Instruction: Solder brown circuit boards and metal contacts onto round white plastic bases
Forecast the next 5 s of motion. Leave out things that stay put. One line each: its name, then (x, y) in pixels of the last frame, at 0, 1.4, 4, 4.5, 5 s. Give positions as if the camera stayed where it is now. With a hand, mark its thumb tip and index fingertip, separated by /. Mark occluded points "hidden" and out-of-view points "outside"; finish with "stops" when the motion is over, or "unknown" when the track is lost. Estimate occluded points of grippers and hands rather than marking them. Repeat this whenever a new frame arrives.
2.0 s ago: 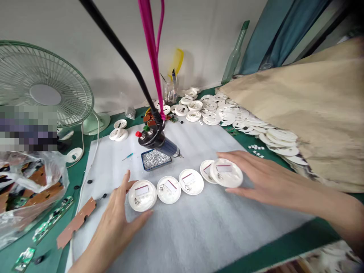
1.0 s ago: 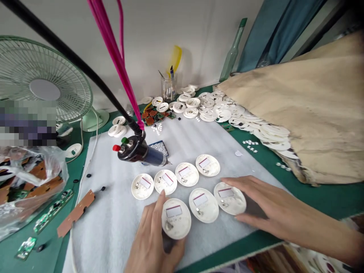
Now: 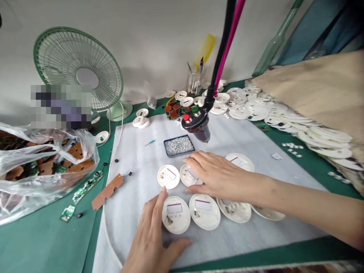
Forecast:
round white plastic base: (176, 215) (148, 217) stops
bunch of green circuit board strips: hidden hidden outside (174, 211) (112, 174)
brown and green circuit board: hidden hidden hidden (197, 204) (243, 209)
left hand: (177, 230)/(165, 190) (115, 157)/(108, 145) outside (197, 212)/(190, 205) (133, 177)/(124, 157)

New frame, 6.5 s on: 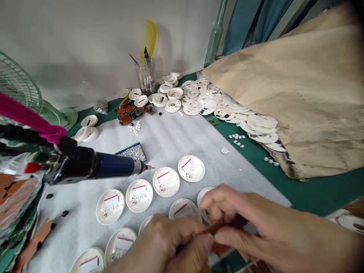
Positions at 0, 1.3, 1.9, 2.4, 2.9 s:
brown and green circuit board: (215, 227) (189, 167) stops
brown circuit board: hidden (191, 212) (189, 206) (182, 227) (172, 258)
left hand: (216, 238)/(211, 269) (196, 185)/(185, 216) (193, 183)/(182, 213) (214, 205)/(197, 221) (182, 235)/(183, 259)
right hand: (220, 236)/(204, 222) (196, 170)/(189, 164) (202, 172)/(192, 166) (206, 234)/(205, 226) (193, 232)/(191, 217)

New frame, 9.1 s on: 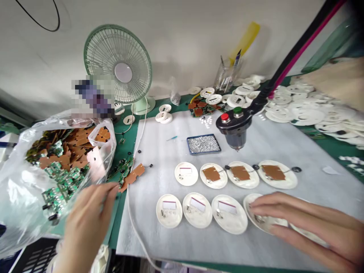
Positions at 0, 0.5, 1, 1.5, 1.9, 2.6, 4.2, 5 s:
brown circuit board strip: (132, 177) (129, 176) (194, 204) (192, 200) (191, 197) (186, 172) stops
brown circuit board: hidden hidden hidden hidden (179, 213) (183, 203) (310, 214) (307, 216)
left hand: (113, 193)/(113, 186) (133, 177)/(130, 178) (182, 220)/(193, 214) unknown

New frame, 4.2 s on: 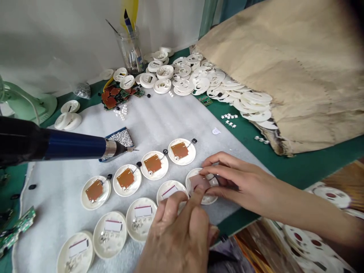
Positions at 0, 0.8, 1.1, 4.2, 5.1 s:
brown circuit board: hidden (218, 237) (176, 209) (170, 196) (170, 196)
green circuit board strip: (16, 230) (16, 230) (16, 230) outside (142, 216)
left hand: (198, 220)/(204, 223) (203, 224)/(213, 236) (158, 225)/(153, 213) outside (133, 268)/(135, 256)
right hand: (208, 189)/(198, 176) (226, 241)/(215, 208) (187, 224)/(176, 201) outside (152, 217)/(148, 208)

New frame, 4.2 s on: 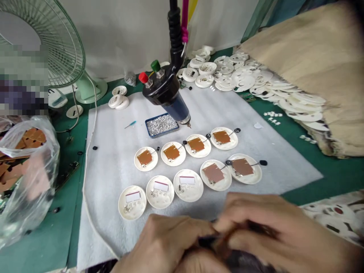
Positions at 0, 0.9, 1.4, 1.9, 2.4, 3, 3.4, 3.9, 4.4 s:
green circuit board strip: (219, 241) (186, 184) stops
brown circuit board: hidden (182, 235) (185, 233) (181, 234) (177, 235) (156, 191) (154, 190) (152, 191) (144, 195)
brown circuit board: hidden hidden hidden hidden hidden (137, 245) (150, 226) (147, 239) (143, 254)
left hand: (215, 258)/(211, 264) (193, 212)/(184, 211) (193, 208)/(185, 213) (194, 206)/(193, 216) (172, 235)/(179, 252) (128, 232)/(145, 228) (146, 216)/(155, 208) (153, 217)/(159, 216) (143, 231)/(152, 244)
right hand: (232, 234)/(220, 231) (197, 186)/(191, 179) (200, 189)/(189, 179) (195, 227)/(195, 205) (188, 242)/(183, 227) (164, 195)/(166, 186) (167, 195)/(166, 190) (171, 189)/(162, 188) (143, 254)/(145, 234)

